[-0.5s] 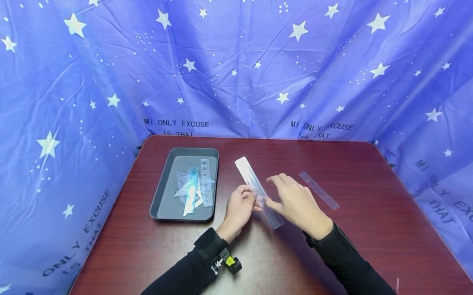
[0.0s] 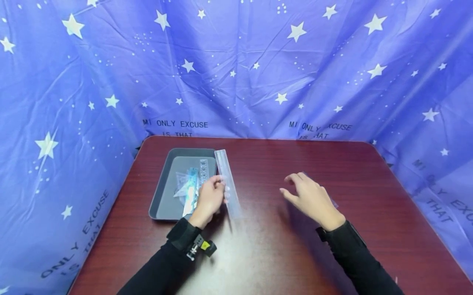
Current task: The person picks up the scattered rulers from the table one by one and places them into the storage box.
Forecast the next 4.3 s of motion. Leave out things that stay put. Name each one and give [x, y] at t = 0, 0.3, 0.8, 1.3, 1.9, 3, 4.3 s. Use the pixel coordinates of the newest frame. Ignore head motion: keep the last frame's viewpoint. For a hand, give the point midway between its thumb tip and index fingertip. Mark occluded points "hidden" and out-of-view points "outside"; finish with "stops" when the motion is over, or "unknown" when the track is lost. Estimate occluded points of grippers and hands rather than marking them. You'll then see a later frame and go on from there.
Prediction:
wide clear plastic ruler: [228, 184] [208, 182] [194, 182] [194, 185] stops
narrow clear plastic ruler: [311, 183] [311, 183] [311, 183] [311, 183] [314, 187] [306, 186] [259, 187]
left hand: [229, 181] [208, 178] [195, 178] [193, 182] [212, 175] [249, 187] [262, 189]
right hand: [288, 186] [300, 186] [311, 188] [316, 187] [320, 187] [312, 190] [265, 191]

